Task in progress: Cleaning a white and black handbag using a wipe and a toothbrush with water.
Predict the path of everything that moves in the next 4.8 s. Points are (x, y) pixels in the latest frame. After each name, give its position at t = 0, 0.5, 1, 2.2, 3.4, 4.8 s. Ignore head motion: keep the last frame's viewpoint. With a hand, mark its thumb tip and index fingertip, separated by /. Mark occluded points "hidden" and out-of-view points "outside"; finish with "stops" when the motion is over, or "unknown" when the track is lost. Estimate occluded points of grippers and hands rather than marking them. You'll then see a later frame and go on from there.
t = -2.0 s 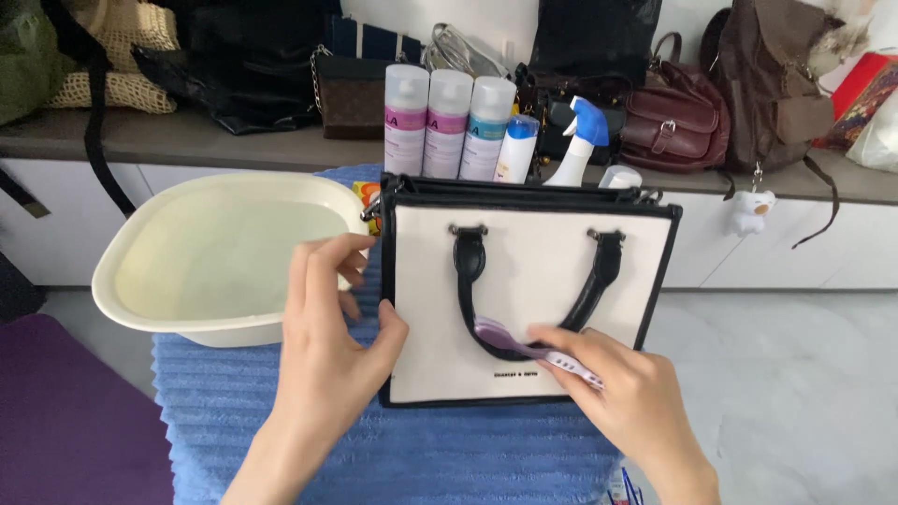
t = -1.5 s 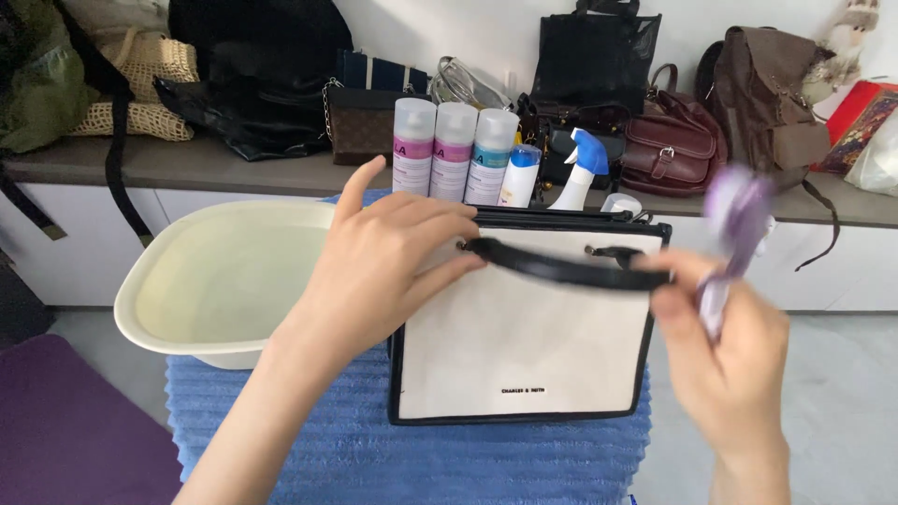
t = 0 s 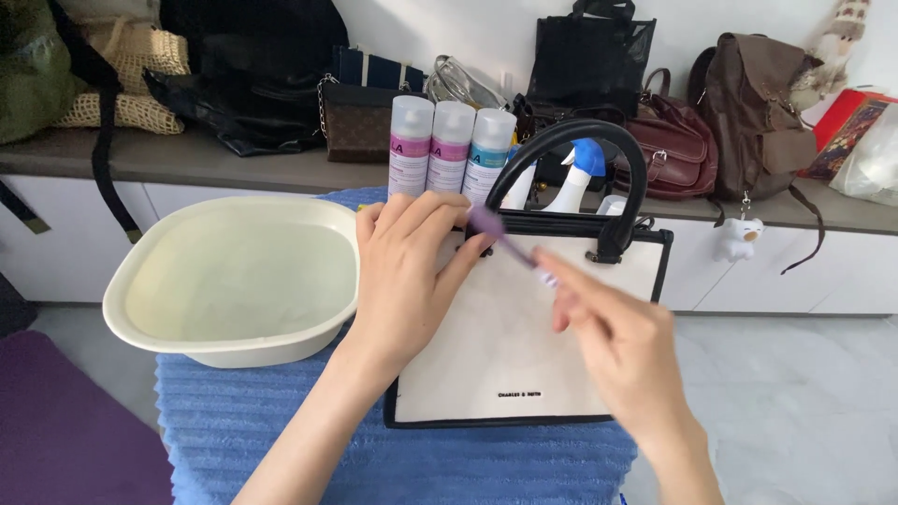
purple and white toothbrush: (533, 267) (583, 228) (544, 258) (532, 269) (544, 257) (563, 239)
left hand: (484, 236)/(472, 229) (489, 238)/(468, 233) (489, 255)/(472, 227) (479, 265)/(470, 228) (486, 244)/(471, 234) (484, 245)/(472, 238)
right hand: (580, 295)/(551, 252) (605, 271)/(589, 218) (586, 293)/(549, 253) (595, 314)/(543, 270) (586, 286)/(559, 246) (584, 279)/(578, 234)

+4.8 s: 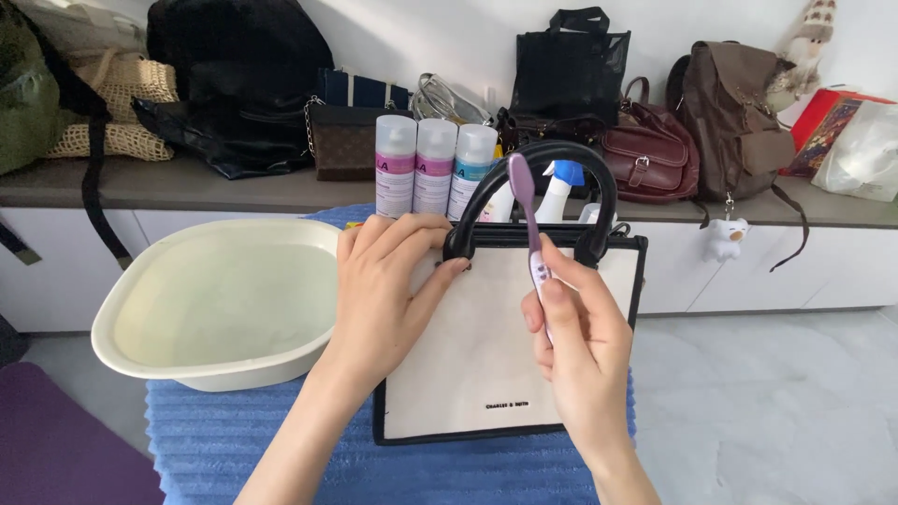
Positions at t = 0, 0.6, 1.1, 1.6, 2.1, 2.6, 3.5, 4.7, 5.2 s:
purple and white toothbrush: (536, 250) (573, 230) (578, 228) (534, 256) (492, 296) (502, 288) (611, 247) (591, 326) (609, 314)
right hand: (558, 288)/(550, 244) (581, 269)/(572, 229) (613, 282)/(585, 225) (578, 320)/(542, 247) (557, 348)/(509, 278) (544, 323)/(515, 272) (614, 290)/(621, 240) (599, 360)/(597, 319) (635, 353)/(617, 314)

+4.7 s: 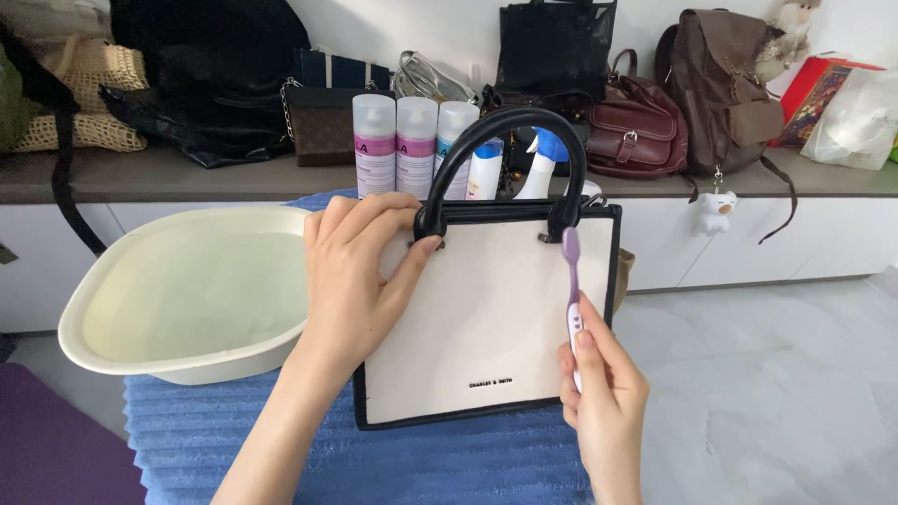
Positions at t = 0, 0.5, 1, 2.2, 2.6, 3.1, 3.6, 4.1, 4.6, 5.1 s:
purple and white toothbrush: (574, 304) (590, 291) (619, 226) (631, 277) (635, 215) (636, 212) (525, 214) (600, 222) (534, 244) (542, 296)
right hand: (582, 338)/(580, 297) (617, 329)/(599, 291) (668, 265)/(635, 227) (663, 297)/(647, 270) (678, 243)/(660, 216) (674, 237)/(661, 211) (571, 224)/(541, 221) (645, 244)/(626, 233) (581, 270)/(565, 252) (559, 337)/(548, 297)

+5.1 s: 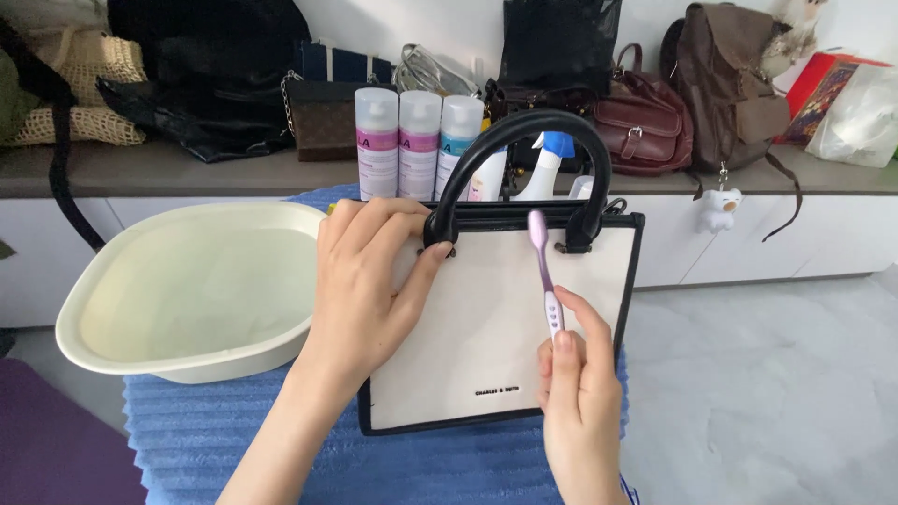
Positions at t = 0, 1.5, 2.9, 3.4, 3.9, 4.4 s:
purple and white toothbrush: (550, 296) (535, 383) (476, 349) (491, 333) (478, 345) (453, 345)
right hand: (568, 338)/(556, 297) (550, 408)/(531, 376) (521, 373)/(494, 342) (531, 366)/(504, 333) (517, 376)/(483, 348) (495, 376)/(462, 351)

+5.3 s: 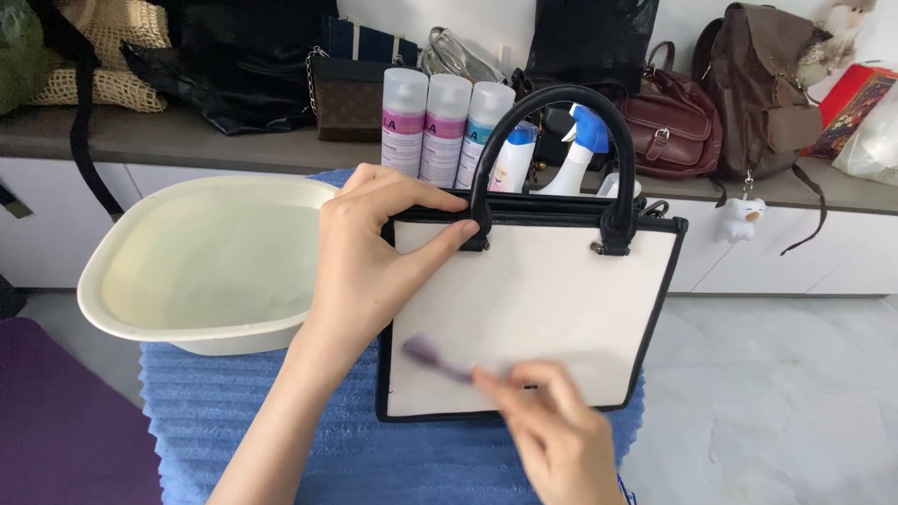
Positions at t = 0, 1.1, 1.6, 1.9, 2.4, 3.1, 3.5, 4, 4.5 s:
purple and white toothbrush: (469, 377) (574, 376) (580, 395) (604, 392) (619, 395) (628, 390) (626, 390) (624, 385) (614, 388)
left hand: (473, 225)/(463, 212) (472, 219)/(462, 209) (471, 218)/(461, 207) (471, 216)/(461, 207) (473, 243)/(475, 179) (447, 243)/(474, 245) (457, 272)/(487, 243) (498, 245)/(470, 230) (476, 208)/(468, 186)
right hand: (522, 394)/(488, 368) (598, 408)/(575, 379) (600, 426)/(583, 394) (618, 423)/(607, 394) (635, 420)/(627, 393) (642, 413)/(639, 388) (639, 417)/(635, 388) (634, 414)/(632, 385) (627, 420)/(616, 389)

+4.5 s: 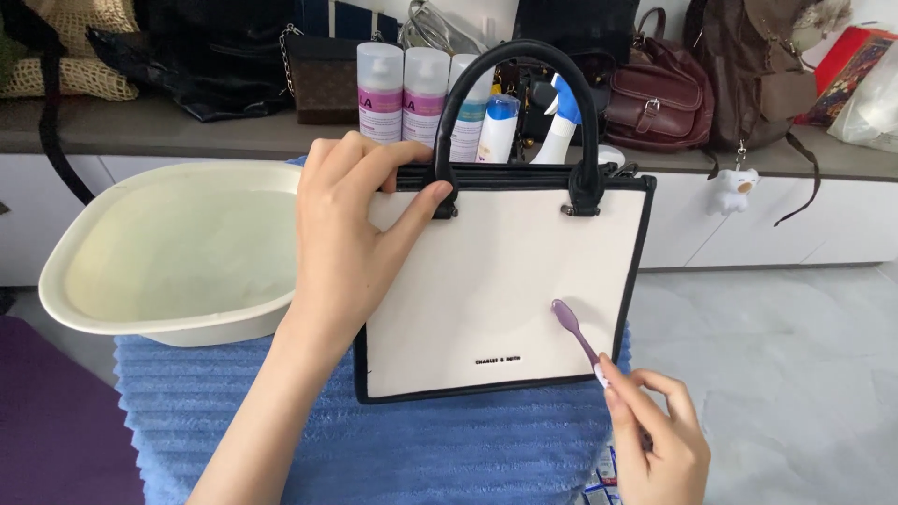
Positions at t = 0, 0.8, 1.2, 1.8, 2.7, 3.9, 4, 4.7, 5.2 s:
purple and white toothbrush: (596, 365) (602, 336) (581, 353) (641, 304) (640, 282) (537, 412) (553, 411) (593, 416) (500, 418)
left hand: (442, 184)/(432, 160) (438, 187)/(428, 153) (435, 189)/(428, 152) (434, 189)/(428, 151) (430, 187)/(423, 148) (428, 180)/(421, 146) stops
right hand: (609, 396)/(599, 365) (624, 364)/(613, 336) (611, 376)/(597, 352) (656, 333)/(653, 308) (655, 317)/(650, 288) (559, 436)/(542, 406) (573, 435)/(557, 406) (607, 448)/(604, 417) (539, 445)/(505, 415)

